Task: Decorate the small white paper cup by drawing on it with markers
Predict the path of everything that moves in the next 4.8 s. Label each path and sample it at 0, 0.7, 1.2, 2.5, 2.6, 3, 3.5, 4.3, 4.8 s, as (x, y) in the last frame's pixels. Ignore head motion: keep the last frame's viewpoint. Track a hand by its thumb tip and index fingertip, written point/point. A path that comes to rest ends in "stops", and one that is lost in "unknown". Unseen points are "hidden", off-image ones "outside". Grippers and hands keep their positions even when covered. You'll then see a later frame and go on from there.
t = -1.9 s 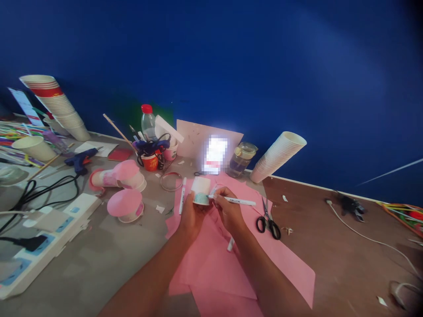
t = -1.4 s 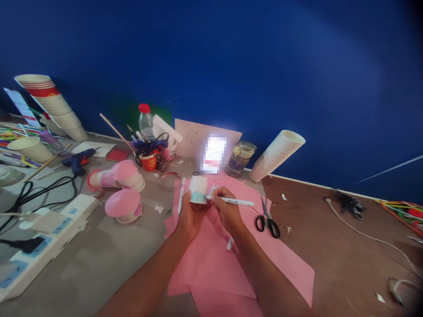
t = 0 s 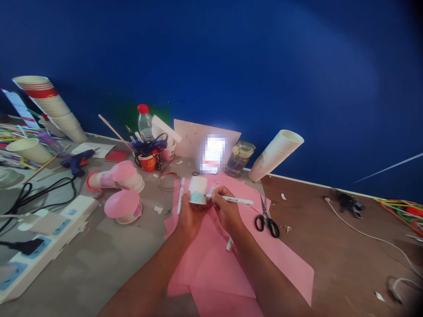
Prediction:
white marker with blue tip: (231, 199) (231, 200) (229, 203) (230, 201) (228, 202) (237, 197) (251, 194) (248, 209) (224, 201)
left hand: (191, 189)/(202, 191) (191, 189)/(202, 191) (191, 189)/(200, 189) (190, 189)/(200, 189) (190, 189)/(200, 189) (189, 189)/(201, 190) (184, 187)/(197, 191) (182, 187)/(195, 190) (182, 187)/(191, 189)
right hand: (211, 195)/(215, 197) (212, 194)/(216, 197) (209, 202)/(211, 204) (209, 200)/(213, 201) (209, 201)/(212, 202) (221, 191)/(223, 194) (244, 181)/(236, 187) (230, 199)/(228, 193) (216, 194)/(220, 186)

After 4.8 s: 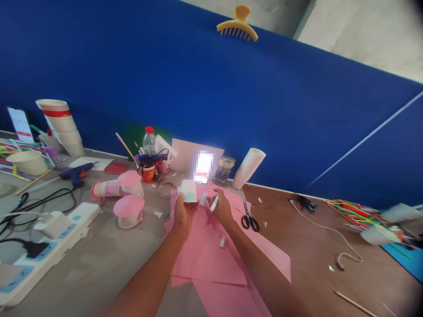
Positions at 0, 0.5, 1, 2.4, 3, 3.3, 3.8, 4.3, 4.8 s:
small white paper cup: (189, 191) (199, 185) (204, 183) (209, 184) (209, 184) (203, 186) (205, 186) (214, 189) (217, 188)
white marker with blue tip: (215, 203) (208, 202) (214, 200) (213, 209) (223, 204) (219, 204) (209, 206) (225, 197) (222, 201)
left hand: (181, 192)/(188, 193) (188, 191)/(193, 191) (189, 190)/(197, 193) (193, 191)/(200, 190) (197, 192)/(199, 193) (188, 190)/(197, 194) (194, 193)/(191, 191) (200, 195)/(202, 198) (195, 199)/(196, 193)
right hand: (208, 197)/(211, 191) (206, 200)/(208, 192) (211, 194)/(213, 188) (205, 203)/(210, 190) (217, 194)/(217, 188) (214, 194)/(217, 186) (209, 202)/(208, 192) (217, 190)/(217, 185) (210, 198)/(212, 187)

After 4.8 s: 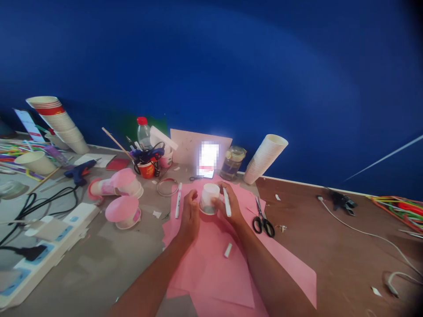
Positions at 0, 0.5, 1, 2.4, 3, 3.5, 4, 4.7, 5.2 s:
white marker with blue tip: (227, 203) (241, 199) (242, 199) (226, 201) (217, 216) (215, 226) (220, 212) (225, 196) (225, 189)
white marker: (178, 200) (178, 200) (178, 200) (178, 200) (178, 200) (178, 200) (178, 200) (181, 189) (188, 191)
white marker cap: (228, 250) (228, 250) hidden (194, 200) (196, 205) (197, 209) hidden hidden hidden
left hand: (194, 201)/(197, 192) (224, 234)/(229, 227) (231, 245)/(237, 251) (194, 196)/(194, 201) (196, 197)/(197, 205) (199, 199)/(195, 209) (197, 198)/(201, 205) (182, 203)/(181, 193) (181, 200)/(181, 190)
right hand: (212, 199)/(216, 186) (231, 190)/(232, 181) (232, 189)/(233, 182) (214, 195)/(210, 200) (203, 210)/(197, 211) (197, 216)/(195, 222) (203, 208)/(199, 212) (229, 196)/(221, 189) (223, 194)/(217, 189)

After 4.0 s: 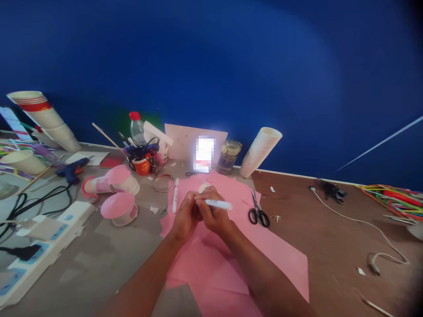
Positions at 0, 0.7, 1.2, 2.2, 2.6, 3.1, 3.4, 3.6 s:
white marker with blue tip: (215, 203) (222, 190) (222, 183) (225, 180) (224, 182) stops
white marker: (175, 195) (177, 184) (184, 186) (187, 181) (189, 189) (194, 186) (191, 190) (191, 190)
left hand: (193, 192)/(198, 199) (179, 198)/(179, 189) (179, 196)/(179, 186) (182, 193)/(182, 183) (186, 196)/(188, 187) (190, 196)/(192, 191) (183, 193)/(185, 189) (180, 192)/(183, 188)
right hand: (200, 201)/(196, 205) (227, 190)/(218, 184) (220, 188)/(214, 183) (224, 187)/(221, 177) (217, 190)/(213, 183) (218, 190)/(214, 182) (223, 187)/(219, 180) (214, 198)/(211, 180)

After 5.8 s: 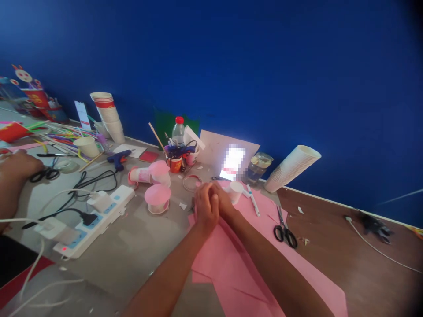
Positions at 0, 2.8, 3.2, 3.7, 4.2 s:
white marker: hidden (197, 181) (212, 186) (230, 193) (210, 181)
pink paper sheet: (225, 246) (233, 239) (237, 236) (247, 218) (247, 218)
large pink paper sheet: (313, 285) (313, 285) (313, 285) (313, 285) (284, 295)
left hand: (214, 196)/(213, 185) (202, 187)/(204, 187) (213, 193)/(214, 193) (225, 201)/(227, 201) (213, 189)/(212, 195)

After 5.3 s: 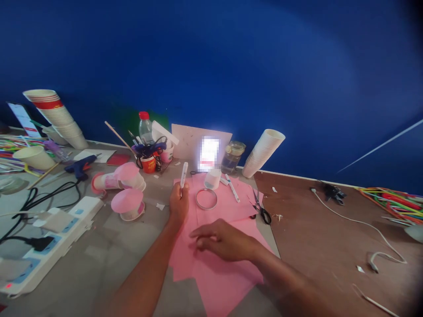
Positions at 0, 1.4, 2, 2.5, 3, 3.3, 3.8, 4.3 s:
white marker: (184, 177) (221, 187) (257, 178) (214, 215) (224, 210) (224, 206) (216, 217) (230, 209)
large pink paper sheet: (228, 269) (227, 260) stops
left hand: (185, 185)/(187, 189) (208, 199)/(209, 201) (194, 187)/(198, 196) (187, 186)/(188, 183) (188, 194)/(192, 193) (194, 196)/(197, 196) (191, 194)/(194, 192) (198, 202)/(201, 202)
right hand: (199, 236)/(187, 235) (217, 186)/(213, 193) (249, 170)/(243, 179) (205, 204)/(200, 205) (213, 208)/(210, 203) (216, 201)/(212, 193) (209, 209)/(204, 210) (220, 204)/(213, 201)

